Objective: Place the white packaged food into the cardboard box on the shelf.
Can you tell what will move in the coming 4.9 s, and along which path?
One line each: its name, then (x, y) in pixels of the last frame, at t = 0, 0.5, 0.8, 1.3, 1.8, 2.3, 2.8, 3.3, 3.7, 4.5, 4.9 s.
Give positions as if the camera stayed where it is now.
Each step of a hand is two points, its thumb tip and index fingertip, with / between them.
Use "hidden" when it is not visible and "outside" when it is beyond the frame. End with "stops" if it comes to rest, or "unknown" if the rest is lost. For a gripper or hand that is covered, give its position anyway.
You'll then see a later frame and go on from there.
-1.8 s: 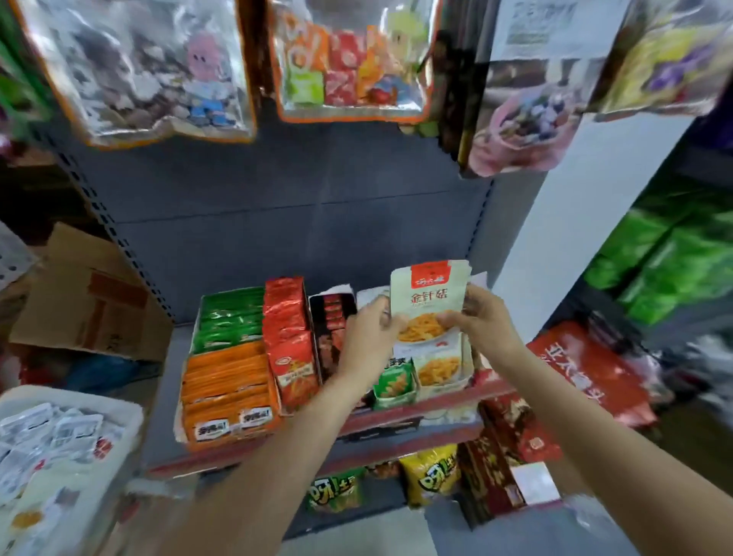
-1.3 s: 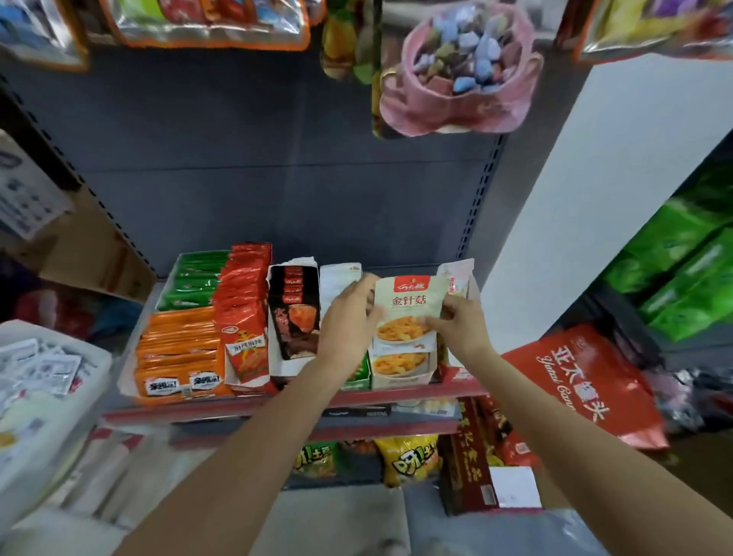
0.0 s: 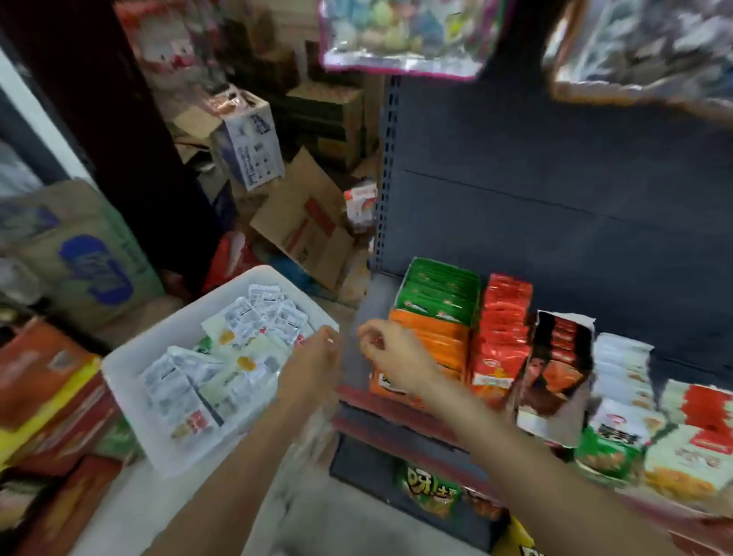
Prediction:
pale green-white enoki mushroom packets: (246, 376) (246, 376) (242, 376) (256, 308) (233, 273) (227, 262) (372, 290) (593, 319) (708, 385) (702, 456) (692, 466)
left hand: (338, 356)/(340, 344) (203, 369)/(204, 346) (206, 373)/(212, 352) (216, 325)/(213, 335) (172, 288)/(172, 286) (208, 259)/(217, 253) (328, 261)/(335, 279) (596, 349)/(603, 312) (676, 380)/(663, 354) (689, 427)/(669, 409) (682, 412)/(689, 401)
right hand: (369, 344)/(356, 338) (251, 355)/(259, 336) (254, 354)/(267, 341) (282, 308)/(283, 305) (279, 271)/(281, 259) (242, 303)/(226, 270) (403, 296)/(409, 299) (627, 322)/(588, 323) outside outside outside/(729, 433)

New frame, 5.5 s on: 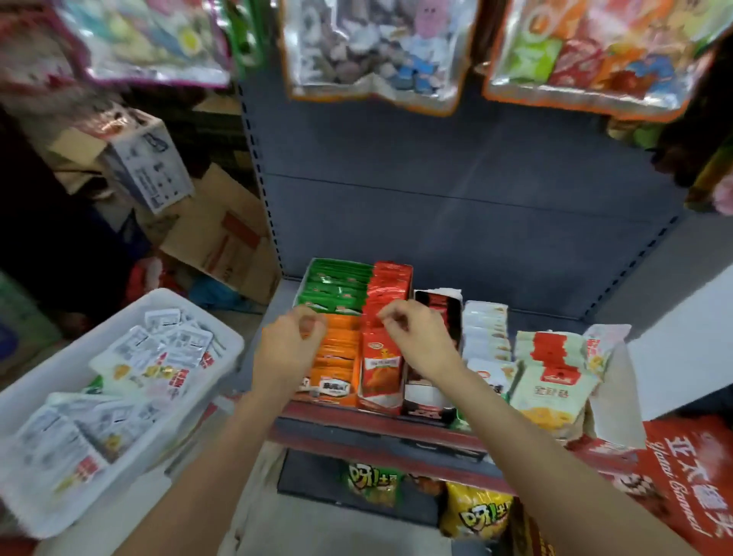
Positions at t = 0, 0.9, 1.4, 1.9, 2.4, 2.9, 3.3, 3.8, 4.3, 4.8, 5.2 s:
small white vegetable snack packets with red lettering: (183, 347) (136, 354) (139, 362) (84, 328) (107, 303) (311, 311) (512, 334) (675, 344) (625, 340) (611, 367) (597, 366)
left hand: (323, 313)/(323, 317) (120, 373)/(127, 337) (105, 400)/(122, 369) (68, 326)/(66, 342) (124, 301)/(130, 310) (315, 314)/(307, 301) (496, 341)/(489, 330) (602, 373)/(583, 315) (613, 328)/(606, 305) (599, 333)/(602, 325) (584, 305)/(580, 294)
right hand: (388, 318)/(377, 316) (145, 387)/(176, 338) (162, 357)/(173, 350) (141, 321)/(135, 317) (156, 284)/(178, 266) (342, 289)/(347, 292) (521, 320)/(527, 311) (681, 328)/(684, 316) (620, 327)/(625, 320) (618, 341)/(620, 317) (613, 326)/(600, 310)

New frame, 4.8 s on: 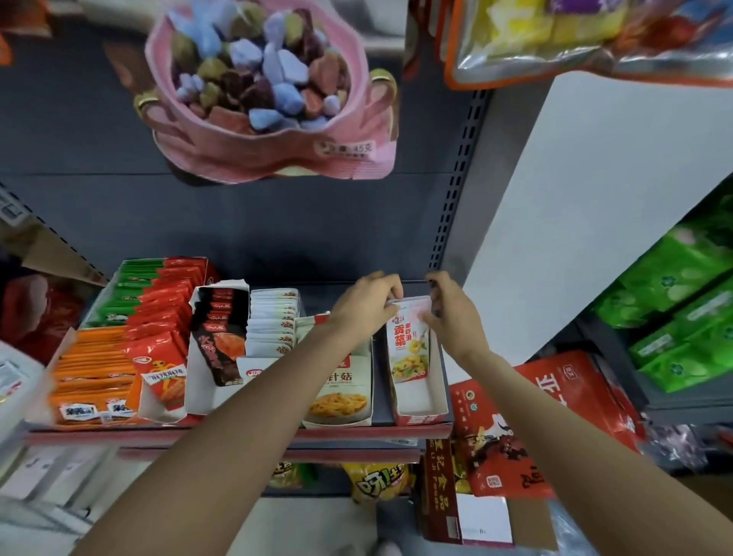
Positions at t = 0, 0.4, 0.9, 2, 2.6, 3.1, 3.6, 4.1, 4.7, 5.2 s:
small white vegetable snack packets with red lettering: (409, 340) (401, 354) stops
small white vegetable snack packets with red lettering: hidden hidden outside outside outside outside outside (270, 355) (411, 316) (411, 318)
left hand: (396, 306)/(400, 296) (349, 283)/(351, 270) outside outside outside outside outside (282, 346)/(283, 322) (409, 302)/(398, 286) (410, 299)/(395, 292)
right hand: (423, 310)/(423, 283) (393, 299)/(385, 282) (35, 366)/(5, 368) outside outside outside outside (291, 365)/(310, 332) (415, 351)/(438, 315) (437, 369)/(438, 331)

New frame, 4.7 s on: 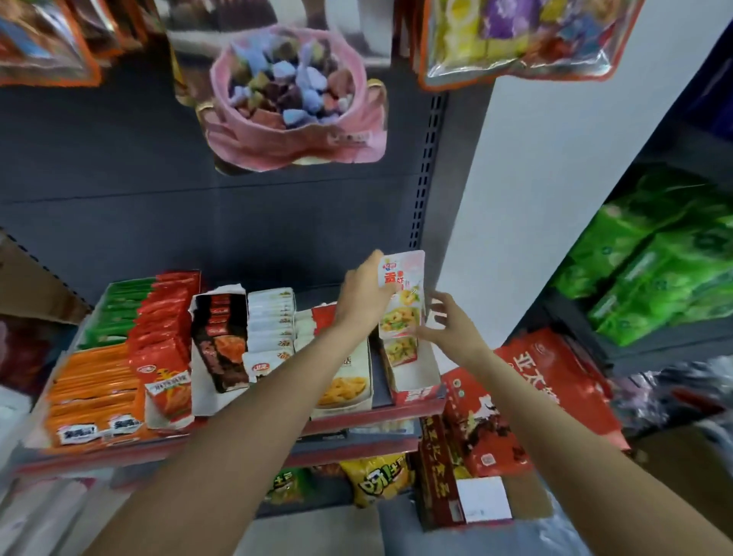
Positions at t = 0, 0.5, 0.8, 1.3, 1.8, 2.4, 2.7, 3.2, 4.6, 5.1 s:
small white vegetable snack packets with red lettering: (401, 293) (400, 299) (407, 302) (400, 336) (399, 341) (376, 335) stops
left hand: (397, 285)/(386, 271) (397, 283)/(383, 279) (409, 286)/(392, 277) (384, 313)/(398, 287) (380, 315)/(393, 292) (261, 296)/(263, 291) (36, 380)/(33, 369) outside outside outside
right hand: (407, 328)/(423, 296) (427, 346)/(423, 314) (418, 345)/(418, 316) (421, 341)/(419, 315) (422, 345)/(419, 317) (324, 301)/(310, 287) (105, 345)/(90, 336) outside outside outside

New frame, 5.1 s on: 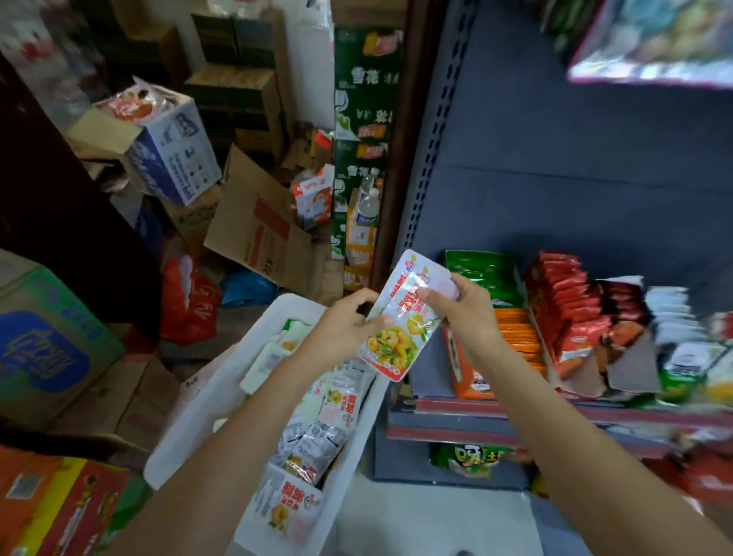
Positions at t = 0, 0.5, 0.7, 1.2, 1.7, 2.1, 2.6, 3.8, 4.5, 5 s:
small white vegetable snack packets with red lettering: (407, 314) (673, 323) outside outside outside outside outside outside stops
left hand: (395, 316)/(388, 313) (663, 320)/(659, 326) outside outside outside outside outside (649, 330)/(638, 322) (325, 423)/(311, 402) (280, 426)/(270, 398)
right hand: (417, 291)/(421, 284) (690, 312)/(694, 294) outside outside outside outside outside (683, 315)/(662, 310) (367, 397)/(361, 371) (329, 412)/(339, 367)

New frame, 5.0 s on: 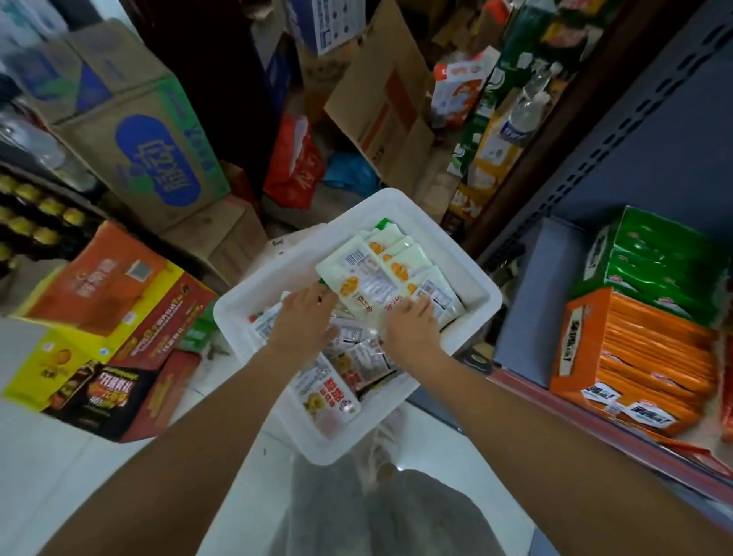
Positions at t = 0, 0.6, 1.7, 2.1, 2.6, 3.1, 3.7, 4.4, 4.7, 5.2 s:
small white vegetable snack packets with red lettering: (349, 338) (351, 333) (410, 259) (656, 342) outside outside outside outside outside outside
left hand: (335, 325)/(335, 293) (340, 325)/(346, 296) (388, 225)/(390, 243) (648, 332)/(615, 334) outside outside outside outside outside (711, 409)/(693, 394)
right hand: (388, 334)/(415, 293) (400, 325)/(393, 335) (448, 281)/(427, 253) (686, 314)/(703, 323) outside outside outside outside outside outside

